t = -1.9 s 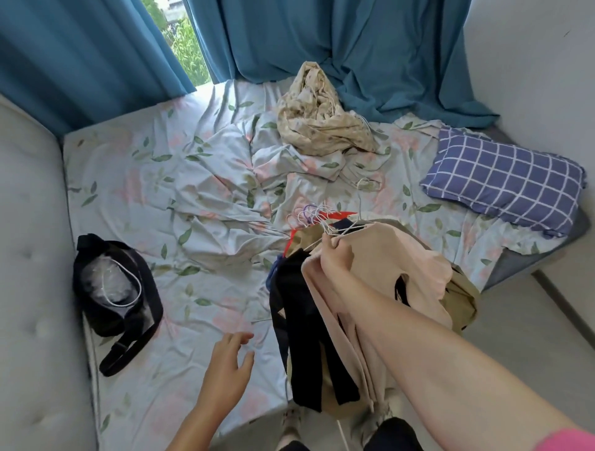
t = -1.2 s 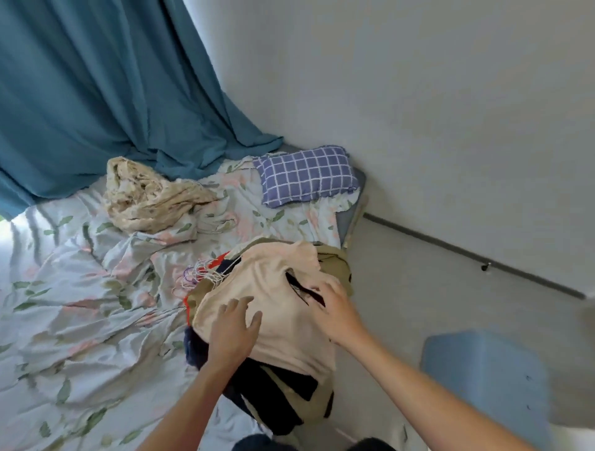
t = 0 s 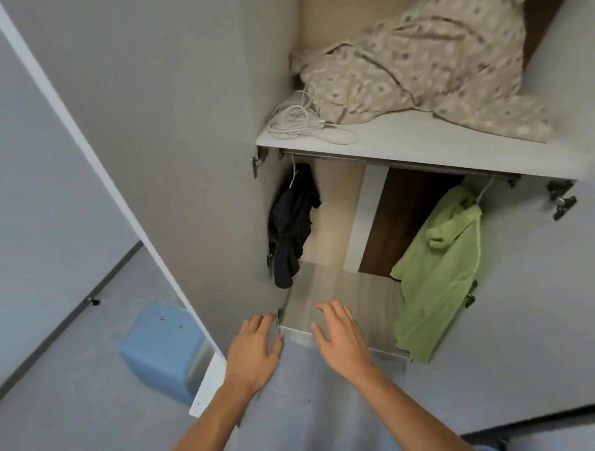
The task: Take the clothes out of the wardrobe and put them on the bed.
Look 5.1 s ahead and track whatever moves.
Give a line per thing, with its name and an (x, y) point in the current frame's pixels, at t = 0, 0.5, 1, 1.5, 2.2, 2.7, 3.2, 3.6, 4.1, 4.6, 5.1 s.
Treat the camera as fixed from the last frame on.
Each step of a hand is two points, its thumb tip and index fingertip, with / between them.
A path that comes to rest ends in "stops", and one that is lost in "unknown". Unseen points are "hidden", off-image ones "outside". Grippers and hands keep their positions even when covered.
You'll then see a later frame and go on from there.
light green zip jacket on hanger: (439, 270) (439, 270) (436, 270) (427, 276) (356, 267) (339, 266) (335, 257) (341, 269) (348, 344) (306, 421) outside
black denim jacket on hanger: (292, 221) (292, 221) (292, 221) (292, 221) (294, 230) (304, 234) (315, 241) (321, 243) (322, 344) outside outside
left hand: (280, 334)/(276, 315) (340, 265)/(335, 252) (373, 233)/(368, 223) (340, 220)/(335, 210) (299, 204)/(284, 190) (305, 197)/(301, 199) (314, 185)/(312, 196) (325, 213)/(326, 223) (307, 315)/(305, 338) outside outside
right hand: (314, 322)/(316, 308) (393, 269)/(397, 261) (467, 235)/(482, 223) (455, 232)/(456, 234) (347, 216)/(345, 210) (355, 206)/(355, 209) (351, 198)/(354, 208) (365, 225)/(370, 235) (349, 307)/(369, 305) (299, 428)/(322, 422) outside

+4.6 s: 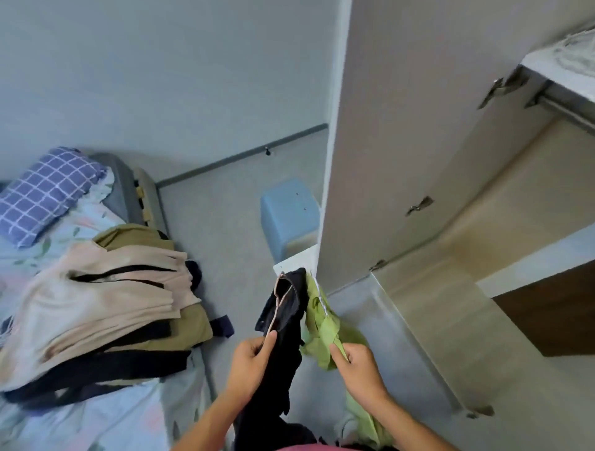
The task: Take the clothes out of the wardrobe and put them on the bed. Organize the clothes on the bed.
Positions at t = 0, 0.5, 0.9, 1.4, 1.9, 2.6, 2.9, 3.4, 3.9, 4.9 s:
light green zip jacket on hanger: (337, 349) (232, 320) (183, 299) (163, 270) (143, 265) (132, 304) (145, 306) (143, 308) (126, 295) (134, 209)
black denim jacket on hanger: (277, 358) (142, 357) (110, 329) (109, 301) (85, 308) (77, 379) (68, 379) stops
left hand: (276, 334)/(259, 358) (113, 335)/(98, 371) (68, 283)/(61, 313) (40, 247)/(56, 273) outside/(2, 298) outside (14, 346)/(8, 360) (2, 349)/(14, 355) outside (18, 151)/(29, 173)
right hand: (331, 347)/(352, 363) (169, 303)/(184, 312) (125, 246)/(140, 249) (72, 225)/(92, 224) (23, 249)/(44, 256) outside (30, 281)/(21, 284) (26, 277)/(31, 274) (2, 238)/(25, 229) (71, 108)/(84, 106)

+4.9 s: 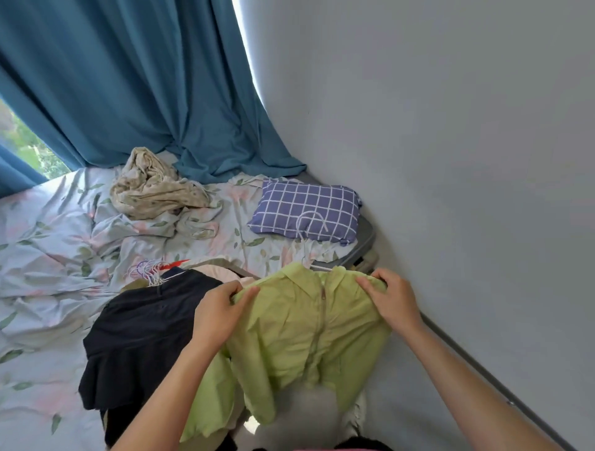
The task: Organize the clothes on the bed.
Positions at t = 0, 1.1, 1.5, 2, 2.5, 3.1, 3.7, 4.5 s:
light green zip jacket on hanger: (302, 330) (321, 228) (315, 212) (309, 228) (301, 229) stops
black denim jacket on hanger: (144, 339) (144, 339) (144, 339) (144, 339) (144, 339) (144, 339) (192, 342) (174, 324)
left hand: (256, 284)/(236, 306) (292, 187)/(287, 199) (276, 163)/(274, 170) (269, 190)/(259, 189) (226, 237)/(212, 239) (140, 304)/(124, 303) (126, 308)/(110, 308) (96, 314)/(90, 318)
right hand: (358, 278)/(372, 288) (347, 167)/(354, 170) (317, 145)/(324, 151) (297, 178)/(296, 177) (251, 212)/(247, 210) (199, 277)/(201, 269) (199, 284)/(203, 279) (179, 269)/(176, 266)

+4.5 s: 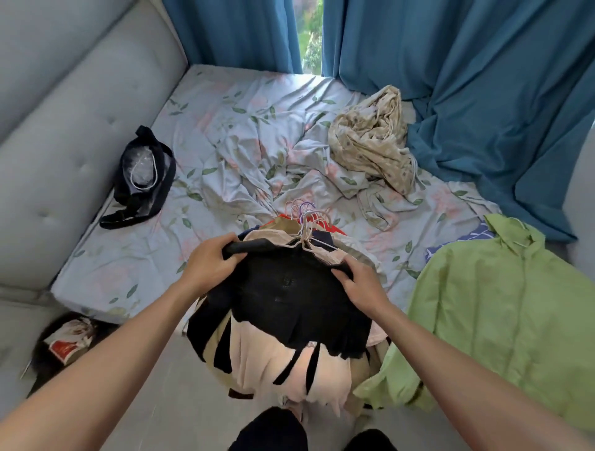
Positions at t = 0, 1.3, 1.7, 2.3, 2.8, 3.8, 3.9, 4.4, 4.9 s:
black denim jacket on hanger: (288, 298) outside outside outside outside outside outside (65, 256) (111, 243)
left hand: (241, 255)/(235, 254) (183, 344)/(191, 358) (158, 345)/(158, 355) (91, 355)/(113, 342) (2, 379)/(45, 384) outside outside (59, 232)/(55, 233) (110, 212)/(114, 208)
right hand: (334, 271)/(333, 263) (257, 407)/(265, 357) (122, 336)/(102, 357) (17, 367)/(24, 364) outside (57, 276)/(73, 277) (63, 257)/(75, 262) (111, 245)/(120, 250) (159, 222)/(166, 226)

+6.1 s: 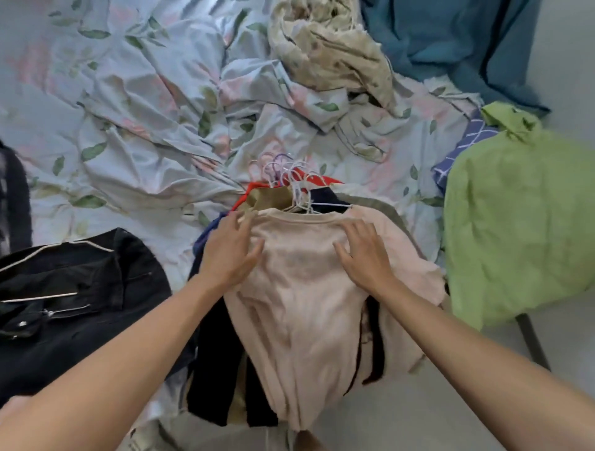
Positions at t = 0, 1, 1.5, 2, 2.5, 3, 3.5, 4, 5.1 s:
beige ribbed top on hanger: (299, 298) (309, 304) (347, 406) outside outside outside outside outside (529, 214)
left hand: (262, 239)/(252, 216) (277, 247)/(271, 243) (313, 428)/(294, 416) unknown
right hand: (338, 243)/(339, 226) (370, 247)/(371, 236) (496, 394)/(524, 423) unknown

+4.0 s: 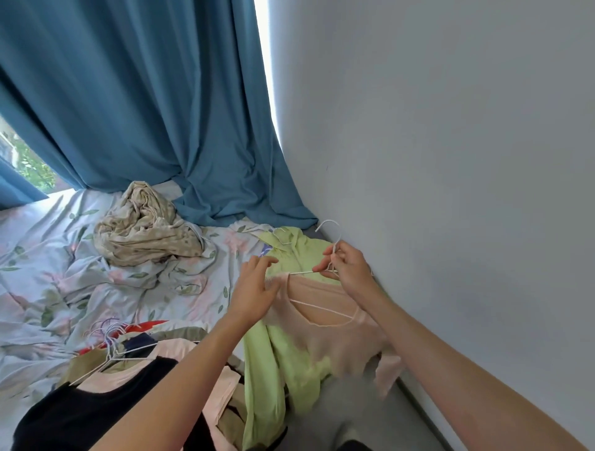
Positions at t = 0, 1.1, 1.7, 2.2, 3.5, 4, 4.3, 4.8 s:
beige ribbed top on hanger: (330, 330) (301, 297) (302, 289) stops
black long-sleeve top on hanger: (93, 409) (93, 409) (93, 409) (93, 409) (139, 423) (253, 355) (326, 381) (379, 450)
left hand: (279, 278)/(278, 265) (274, 256)/(275, 254) (229, 302)/(225, 297) (126, 414)/(116, 406) (66, 397)/(63, 408) (189, 352)/(180, 374) (276, 375)/(265, 386) (291, 402)/(291, 399)
right hand: (336, 256)/(327, 258) (313, 237)/(307, 237) (265, 277)/(258, 275) (175, 369)/(171, 359) (173, 341)/(179, 347) (293, 282)/(301, 285) (369, 308)/(384, 313) (405, 339)/(416, 346)

